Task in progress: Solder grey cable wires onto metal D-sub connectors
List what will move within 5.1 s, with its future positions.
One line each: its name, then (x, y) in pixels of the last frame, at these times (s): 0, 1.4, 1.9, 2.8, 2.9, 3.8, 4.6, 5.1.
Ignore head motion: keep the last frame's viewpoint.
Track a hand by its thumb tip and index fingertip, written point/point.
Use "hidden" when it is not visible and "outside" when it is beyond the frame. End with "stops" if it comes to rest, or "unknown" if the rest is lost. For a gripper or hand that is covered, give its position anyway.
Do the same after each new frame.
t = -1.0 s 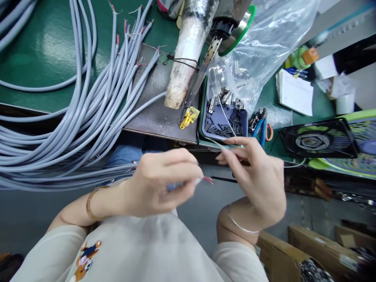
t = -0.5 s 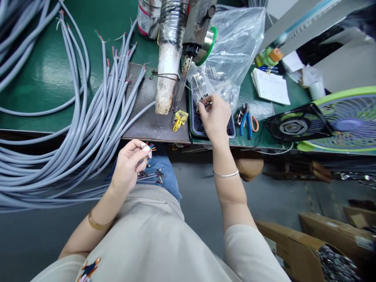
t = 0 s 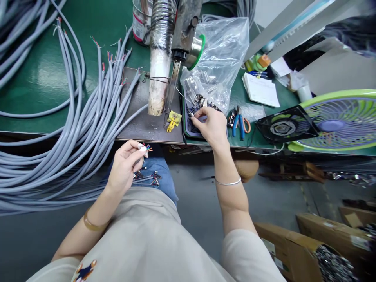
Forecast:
grey cable with coloured wire ends: (140, 149) (157, 147) (155, 144) (155, 135) (155, 134) (155, 136) (153, 137) (152, 138)
metal D-sub connector: hidden (171, 145) (170, 143) (169, 132) stops
left hand: (148, 149)/(142, 150) (167, 147)/(163, 149) (169, 144)/(162, 144) (165, 134)/(159, 137) stops
right hand: (193, 118)/(195, 120) (173, 147)/(174, 147) (175, 145)/(178, 147) (175, 141)/(176, 143) (175, 140)/(176, 142) (174, 140)/(175, 142) (172, 137)/(174, 139) (171, 138)/(173, 141)

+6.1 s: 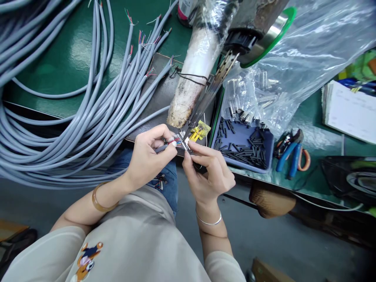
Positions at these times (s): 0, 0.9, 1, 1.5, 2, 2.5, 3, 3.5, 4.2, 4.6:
grey cable with coloured wire ends: (162, 148) (167, 146) (166, 147) (164, 156) (165, 143) (166, 139) (166, 138) (166, 137) stops
metal D-sub connector: (184, 142) (188, 147) (188, 148) (180, 152) (181, 143) (183, 139) stops
thin silver solder wire: hidden (216, 151) (227, 137) (206, 137) (206, 127) (206, 125) (206, 125) (205, 124) (204, 125) (204, 127)
left hand: (177, 146)/(171, 148) (180, 150)/(174, 149) (180, 152)/(173, 150) (179, 161)/(171, 157) (179, 147)/(169, 146) (179, 142)/(171, 142) stops
right hand: (184, 153)/(187, 161) (211, 167)/(209, 161) (244, 187)/(265, 180) (188, 161)/(190, 164) (186, 157)/(185, 164) (186, 154)/(186, 164) (186, 153)/(187, 162) (186, 153)/(188, 160) (186, 152)/(186, 161) (185, 150)/(185, 158)

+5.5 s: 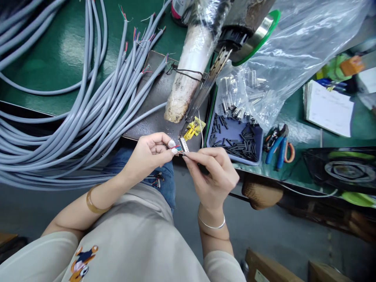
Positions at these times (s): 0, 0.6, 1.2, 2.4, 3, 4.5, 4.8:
grey cable with coloured wire ends: (166, 147) (163, 143) (164, 134) (162, 140) (162, 143) (159, 153) (159, 156)
metal D-sub connector: (183, 146) (180, 142) (181, 131) (181, 138) (182, 135) (179, 159) (181, 162)
thin silver solder wire: (201, 129) (209, 129) (203, 123) hidden (202, 122) hidden hidden
left hand: (181, 154)/(173, 149) (178, 146)/(169, 146) (182, 137)/(170, 136) (176, 144)/(169, 143) (180, 140)/(172, 140) (172, 156)/(166, 154) (174, 160)/(166, 158)
right hand: (187, 155)/(185, 154) (213, 161)/(223, 158) (184, 147)/(185, 151) unknown

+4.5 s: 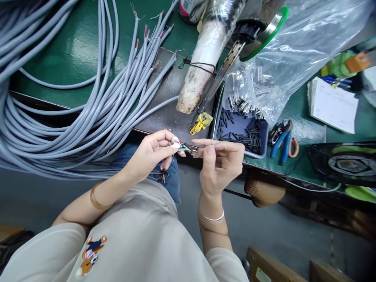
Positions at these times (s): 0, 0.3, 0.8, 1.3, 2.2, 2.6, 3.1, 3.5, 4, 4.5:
grey cable with coloured wire ends: (170, 144) (171, 147) (169, 148) (170, 152) (167, 146) (168, 145) (168, 140) (170, 134) stops
metal D-sub connector: (190, 149) (191, 152) (191, 150) (188, 147) (186, 140) (187, 140) (188, 131) (191, 126) stops
left hand: (184, 146)/(177, 145) (186, 150)/(176, 149) (186, 149)/(174, 149) (188, 158)/(181, 156) (176, 153)/(174, 148) (178, 153)/(173, 149) (184, 138)/(179, 138) (185, 132)/(181, 134) (188, 132)/(181, 133) (182, 136)/(182, 139)
right hand: (203, 147)/(207, 149) (194, 141)/(200, 146) (192, 149)/(196, 157) (193, 154)/(194, 156) (191, 150)/(193, 154) (190, 152)/(192, 156) (190, 144)/(192, 150) (192, 137)/(195, 141) stops

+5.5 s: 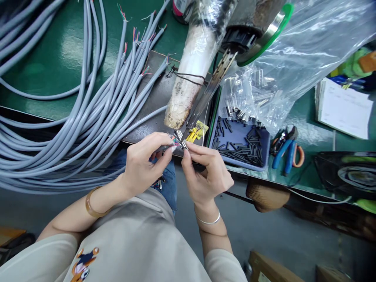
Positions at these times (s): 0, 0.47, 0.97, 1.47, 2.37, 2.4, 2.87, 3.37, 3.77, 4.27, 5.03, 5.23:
grey cable with coloured wire ends: (162, 150) (163, 144) (161, 157) (154, 177) (152, 178) (152, 177) (154, 167) (159, 165) (159, 161) (160, 162) (163, 162) (164, 165)
metal D-sub connector: (181, 139) (183, 138) (181, 147) (187, 177) (182, 189) (182, 189) (179, 171) (185, 174) (180, 167) (181, 168) (182, 169) (183, 173)
small black heat-shrink sleeve: hidden hidden hidden hidden hidden hidden hidden hidden (233, 128) (233, 134) (248, 142) (198, 161)
left hand: (172, 148)/(176, 146) (170, 146)/(179, 148) (173, 158)/(175, 151) (167, 182)/(167, 180) (170, 189)/(168, 178) (171, 188)/(168, 178) (170, 174)/(165, 167) (178, 180)/(167, 166) (177, 169)/(167, 162) (176, 170)/(169, 163) (177, 170)/(172, 165) (179, 172)/(173, 168)
right hand: (184, 151)/(186, 159) (185, 149)/(188, 157) (183, 157)/(185, 163) (211, 197)/(196, 187) (169, 174)/(166, 167) (169, 174)/(168, 169) (206, 161)/(205, 162) (217, 138)/(221, 137) (226, 131)/(230, 132) (228, 138)/(231, 134) (245, 146)/(255, 151) (203, 163)/(205, 165)

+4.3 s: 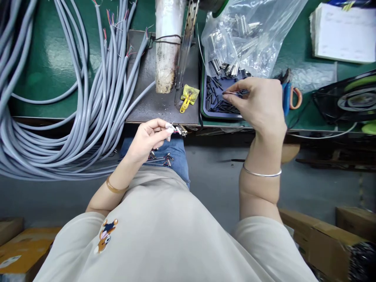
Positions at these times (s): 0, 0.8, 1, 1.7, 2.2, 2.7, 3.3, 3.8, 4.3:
grey cable with coloured wire ends: (163, 131) (166, 131) (166, 132) (167, 141) (161, 130) (159, 125) (158, 121) (156, 115) (157, 111)
metal D-sub connector: (182, 131) (183, 132) (184, 134) (189, 148) (178, 126) (172, 114) (173, 112) (172, 107) (174, 103)
thin silver solder wire: (202, 56) (202, 56) (202, 56) (202, 56) (197, 110) (188, 98) (191, 104) (190, 90) (188, 88)
small black heat-shrink sleeve: (225, 93) (235, 91) (194, 119) (176, 138) hidden hidden hidden hidden hidden
left hand: (178, 133)/(170, 130) (179, 133)/(174, 132) (180, 134)/(175, 134) (179, 144)/(176, 134) (175, 133)/(168, 131) (177, 122)/(169, 123) (176, 121)/(166, 121) (177, 113)/(165, 115) (175, 109)/(167, 110)
right hand: (222, 98)/(223, 94) (234, 95)/(243, 96) (198, 119)/(200, 121) (178, 137)/(180, 141) (192, 133)/(189, 131) (182, 125)/(180, 128) (198, 120)/(201, 114) (185, 119)/(190, 124) (184, 114)/(188, 119)

